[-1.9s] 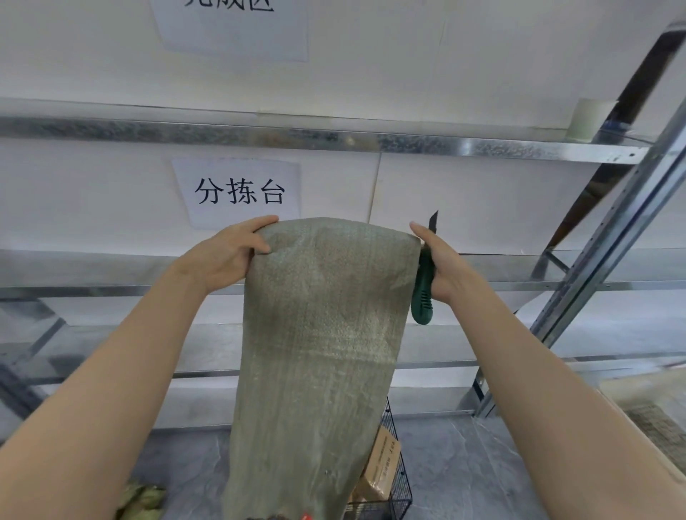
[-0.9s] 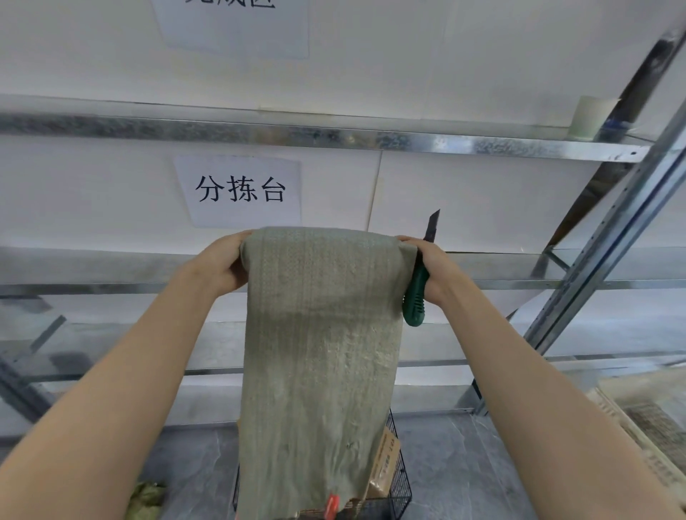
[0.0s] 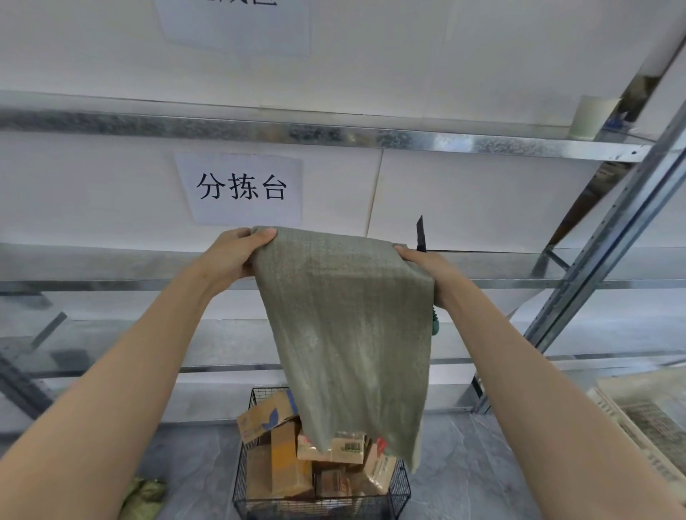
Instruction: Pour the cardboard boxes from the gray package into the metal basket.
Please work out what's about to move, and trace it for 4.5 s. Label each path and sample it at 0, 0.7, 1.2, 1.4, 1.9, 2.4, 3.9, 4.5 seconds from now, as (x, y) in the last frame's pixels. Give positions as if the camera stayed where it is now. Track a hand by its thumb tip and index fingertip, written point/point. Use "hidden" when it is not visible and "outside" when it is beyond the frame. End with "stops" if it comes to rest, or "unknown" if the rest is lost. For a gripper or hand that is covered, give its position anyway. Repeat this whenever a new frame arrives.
gray woven sack: (352, 332) (339, 347) (335, 337) (338, 328) (348, 371) (335, 356) (346, 335) (301, 326)
green utility knife: (427, 274) (425, 274) (426, 276) (430, 279) (431, 287) (420, 279) (424, 243) (409, 287)
left hand: (277, 229)/(277, 238) (274, 245)/(278, 244) (280, 255)/(275, 229) (283, 263)/(272, 232) (264, 247)/(267, 257) (253, 253)/(267, 246) (283, 273)/(281, 256) (241, 254)/(244, 233)
right hand: (391, 248)/(388, 257) (387, 256)/(380, 248) (392, 264)/(400, 258) (396, 258)/(404, 257) (391, 272)/(384, 272) (383, 270)/(380, 243) (391, 251)/(398, 254) (373, 287)/(366, 261)

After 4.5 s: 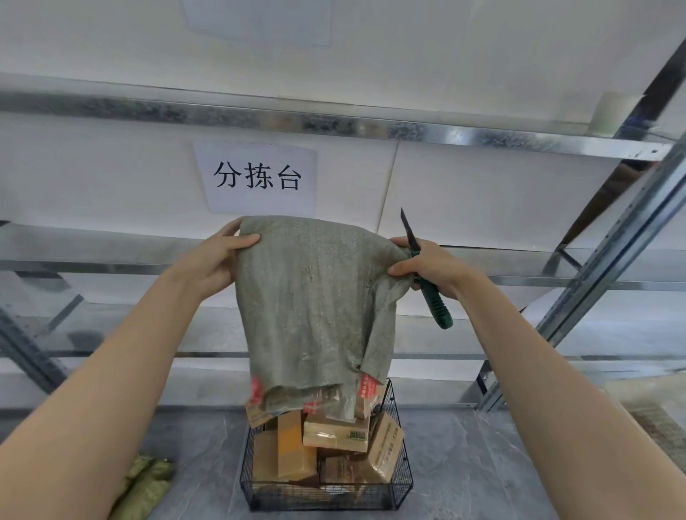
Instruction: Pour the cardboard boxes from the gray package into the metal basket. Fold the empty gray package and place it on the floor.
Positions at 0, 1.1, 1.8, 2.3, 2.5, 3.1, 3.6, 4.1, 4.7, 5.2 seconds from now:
gray woven sack: (316, 311) (343, 294) (309, 292) (272, 323) (236, 361) (115, 446) outside (5, 491) (43, 425) (84, 476)
green utility knife: (423, 277) (434, 273) (396, 279) (372, 301) (347, 321) (254, 371) (200, 441) (176, 412) (145, 367) (158, 421)
left hand: (261, 239)/(263, 219) (278, 258)/(268, 263) (263, 279)/(225, 247) (190, 339)/(195, 310) (135, 376)/(163, 344) outside outside outside outside outside/(9, 519)
right hand: (388, 275)/(381, 250) (403, 262)/(403, 252) (367, 252)/(368, 256) (342, 278)/(336, 274) (313, 305)/(305, 309) (218, 377)/(202, 366) (140, 437)/(148, 431) (121, 412)/(131, 408) (109, 368)/(112, 366) (134, 425)/(138, 422)

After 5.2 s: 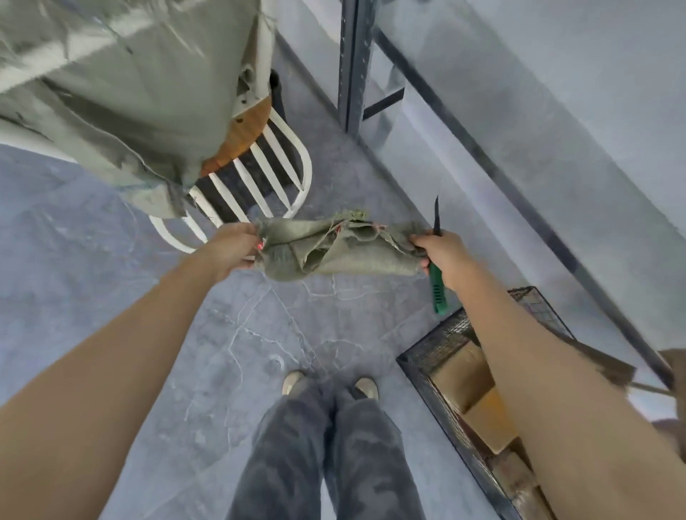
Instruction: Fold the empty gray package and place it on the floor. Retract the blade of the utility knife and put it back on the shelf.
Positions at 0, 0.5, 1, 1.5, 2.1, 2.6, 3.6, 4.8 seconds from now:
gray woven sack: (338, 248) (330, 254) (327, 251) (336, 228) stops
green utility knife: (436, 265) (389, 262) (372, 255) (383, 252) (425, 259) (668, 320) hidden hidden
left hand: (257, 242)/(269, 237) (285, 256)/(289, 246) (290, 252)/(291, 245) (282, 235)/(284, 238) (323, 221)/(323, 222) (504, 217)/(525, 223) unknown
right hand: (410, 240)/(417, 242) (379, 251)/(378, 250) (367, 244)/(367, 242) (375, 235)/(374, 235) (411, 231)/(410, 240) (661, 225)/(667, 246) unknown

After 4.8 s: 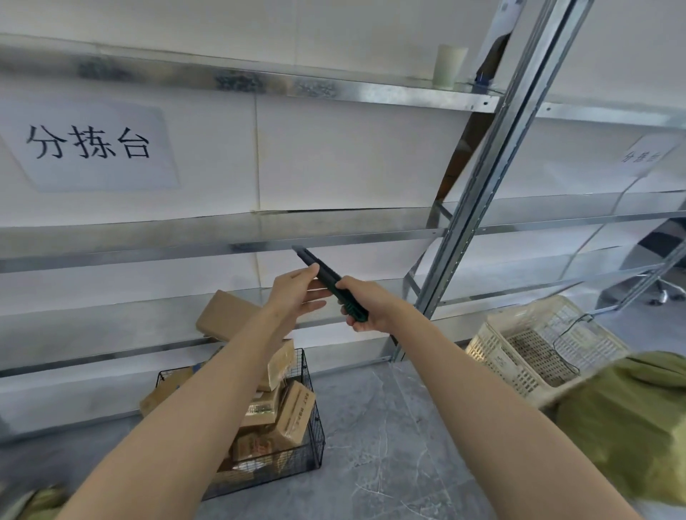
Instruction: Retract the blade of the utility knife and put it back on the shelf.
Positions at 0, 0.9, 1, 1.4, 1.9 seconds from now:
green utility knife: (332, 283) (329, 219) (334, 216) (349, 205) (343, 214)
left hand: (318, 267)/(326, 273) (320, 213)/(322, 219) (326, 211)/(326, 216) (340, 205)/(338, 207) (325, 210)/(329, 210)
right hand: (339, 286)/(341, 301) (341, 234)/(347, 225) (349, 229)/(351, 222) (360, 214)/(361, 214) (357, 218)/(356, 218)

